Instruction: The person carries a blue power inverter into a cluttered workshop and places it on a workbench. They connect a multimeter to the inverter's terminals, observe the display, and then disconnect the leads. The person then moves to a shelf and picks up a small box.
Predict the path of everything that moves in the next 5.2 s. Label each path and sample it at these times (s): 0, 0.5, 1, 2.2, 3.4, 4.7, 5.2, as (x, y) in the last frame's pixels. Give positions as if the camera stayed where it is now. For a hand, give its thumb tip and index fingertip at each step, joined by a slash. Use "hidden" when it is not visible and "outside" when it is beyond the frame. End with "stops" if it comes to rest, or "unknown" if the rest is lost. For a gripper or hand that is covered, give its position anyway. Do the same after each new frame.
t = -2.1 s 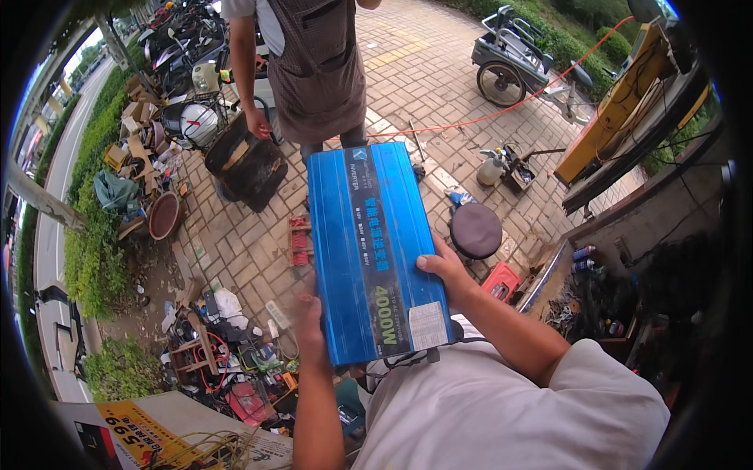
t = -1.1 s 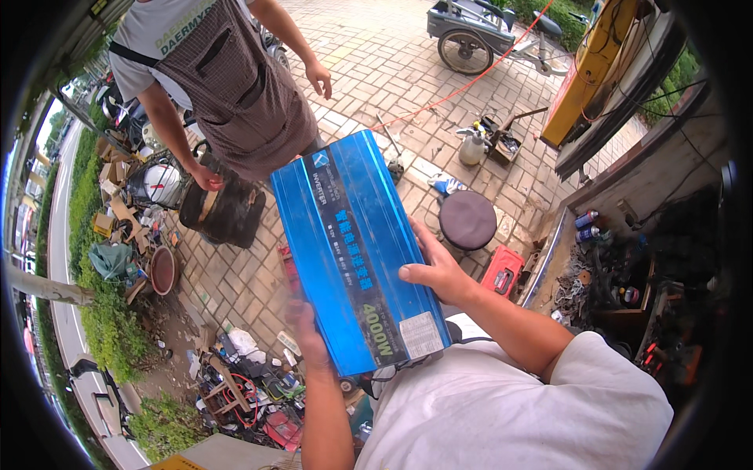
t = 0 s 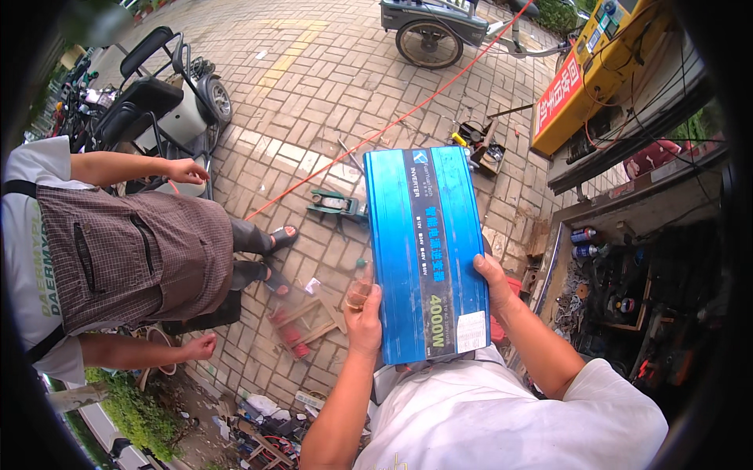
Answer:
blue power inverter: (427, 253) (411, 178) (367, 74) (218, 48) (207, 22) (207, 13) (196, 37)
short orange wire with connector: (355, 298) (327, 200) (274, 154) hidden (198, 41) (189, 32) (210, 36)
left hand: (376, 288)/(371, 267) (350, 189)/(357, 172) (271, 125)/(282, 128) (195, 45)/(210, 36) (189, 42)/(194, 41) (190, 27)/(192, 33) (210, 33)/(213, 34)
right hand: (477, 259)/(456, 247) (451, 196)/(437, 189) (395, 95)/(405, 85) (238, 56)/(249, 29) (225, 8)/(222, 4) (219, 0)/(212, 3) (197, 31)/(198, 32)

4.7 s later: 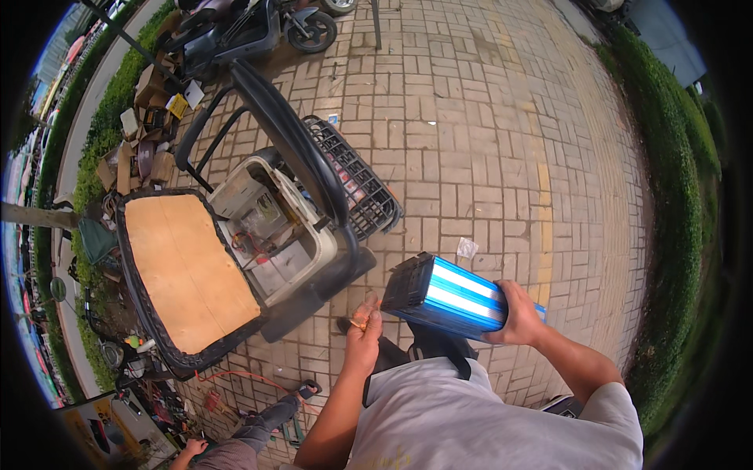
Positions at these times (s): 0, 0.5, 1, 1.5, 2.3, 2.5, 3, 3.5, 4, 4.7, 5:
blue power inverter: (453, 298) (419, 220) (351, 191) (339, 191) (316, 204) (332, 192) (342, 186) (355, 186) (347, 183) (303, 270) (284, 310)
short orange wire with connector: (358, 324) (372, 360) (367, 365) (365, 349) (270, 324) (265, 340) (311, 338) (332, 351) (352, 362) (288, 450) outside
left hand: (376, 313)/(376, 301) (368, 373)/(372, 371) (367, 393)/(378, 389) (372, 373)/(375, 365) (272, 325)/(276, 319) (264, 334)/(272, 331) (312, 328)/(317, 332) (352, 354)/(361, 360) (358, 363)/(368, 370) (367, 418)/(379, 415) (340, 467)/(343, 461)
right hand: (488, 335)/(498, 283) (427, 225)/(439, 198) (367, 183)/(369, 178) (384, 220)/(382, 208) (381, 298)/(380, 284) (388, 255)/(392, 250) (384, 213)/(387, 204) (393, 208)/(399, 198) (385, 214)/(390, 201) (332, 282)/(326, 256) (315, 345)/(303, 318)

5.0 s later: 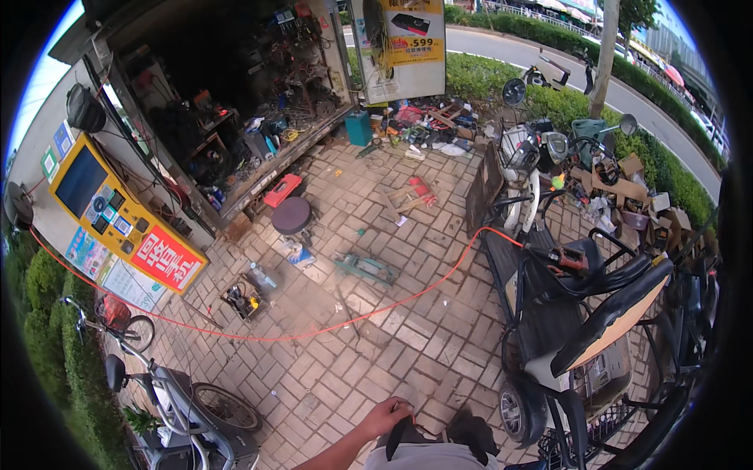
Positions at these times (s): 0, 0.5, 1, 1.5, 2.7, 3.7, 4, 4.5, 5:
blue power inverter: (533, 375) (496, 324) (452, 189) (382, 128) (280, 129) (269, 125) stops
short orange wire with connector: (471, 299) (374, 170) (333, 92) (284, 73) (246, 115) (238, 138) (238, 138) (238, 136) hidden
left hand: (412, 408)/(412, 408) (382, 218)/(385, 209) (343, 136)/(342, 133) (286, 108)/(284, 108) (247, 135)/(246, 138) stops
right hand: (524, 416)/(542, 410) (499, 345)/(522, 340) (459, 195)/(476, 191) (388, 128)/(400, 123) (289, 130)/(290, 126) (258, 125)/(260, 125) stops

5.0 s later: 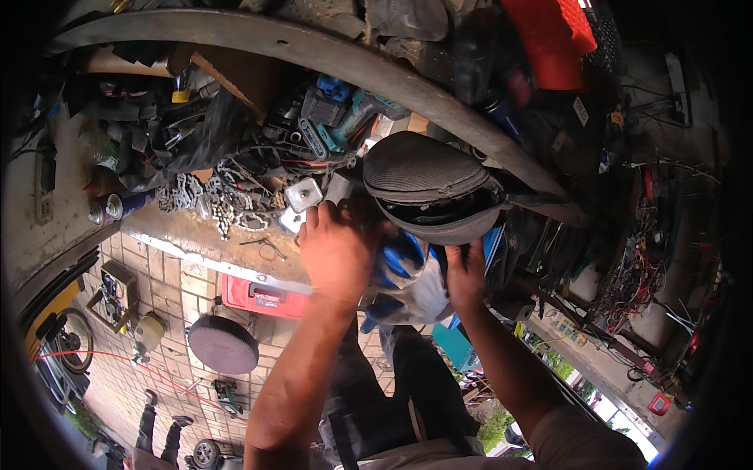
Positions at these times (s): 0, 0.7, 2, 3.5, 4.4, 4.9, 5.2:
blue power inverter: (491, 244) (478, 267) (506, 365) (488, 370) (447, 376) (463, 379) (460, 378)
left hand: (381, 228)/(349, 215) (345, 213)/(326, 203) (492, 384)/(489, 340) (484, 395)/(504, 361) (370, 335)/(377, 327) unknown
right hand: (449, 238)/(458, 222) (464, 260)/(492, 250) (472, 393)/(509, 359) (459, 396)/(477, 358) (464, 396)/(467, 363) stops

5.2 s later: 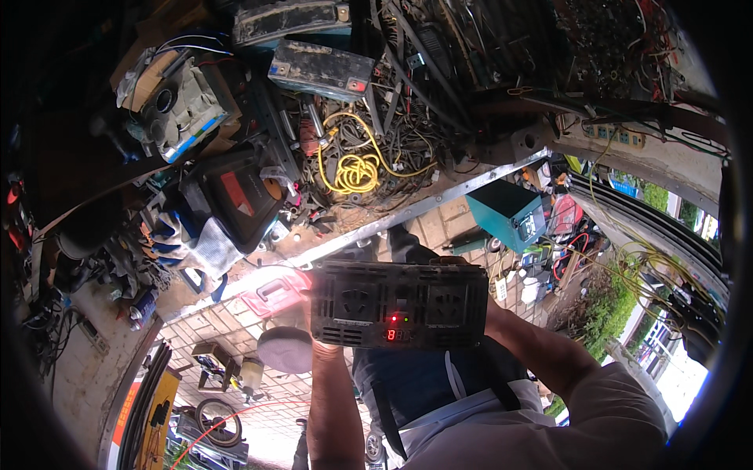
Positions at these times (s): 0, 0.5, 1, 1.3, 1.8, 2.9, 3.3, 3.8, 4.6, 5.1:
blue power inverter: (398, 305) (397, 306) (398, 307) (398, 308) (396, 307) (436, 260) (448, 273) (435, 282) (401, 241) (391, 242)
right hand: (436, 330)/(434, 268) (436, 327)/(435, 263) (434, 326)/(435, 263) (435, 329)/(435, 262) (433, 326)/(434, 263) (407, 329)/(418, 307) (408, 332)/(410, 330) (401, 334)/(405, 324) (438, 174)/(423, 186) (406, 186)/(394, 196)

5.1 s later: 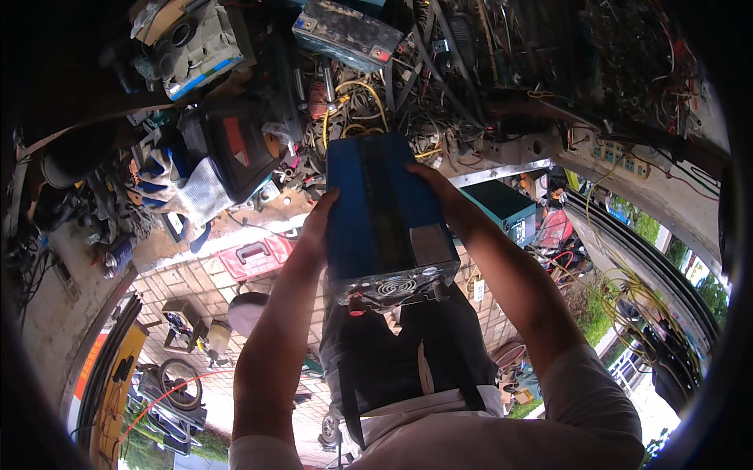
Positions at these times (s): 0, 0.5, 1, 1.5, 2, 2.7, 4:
blue power inverter: (386, 217) (372, 207) (369, 203) (368, 198) (368, 197) (361, 195) (360, 195)
left hand: (335, 187)/(352, 192) (316, 177)/(338, 178) (308, 247)/(297, 231) (332, 249)/(322, 231) (338, 253)/(317, 236) (332, 252)/(314, 235) (333, 287)/(317, 271)
right hand: (411, 163)/(396, 173) (405, 159)/(385, 169) (404, 157)/(383, 168) (405, 153)/(387, 166) (407, 152)/(390, 163) (437, 180)/(429, 170) (425, 197)/(418, 177)

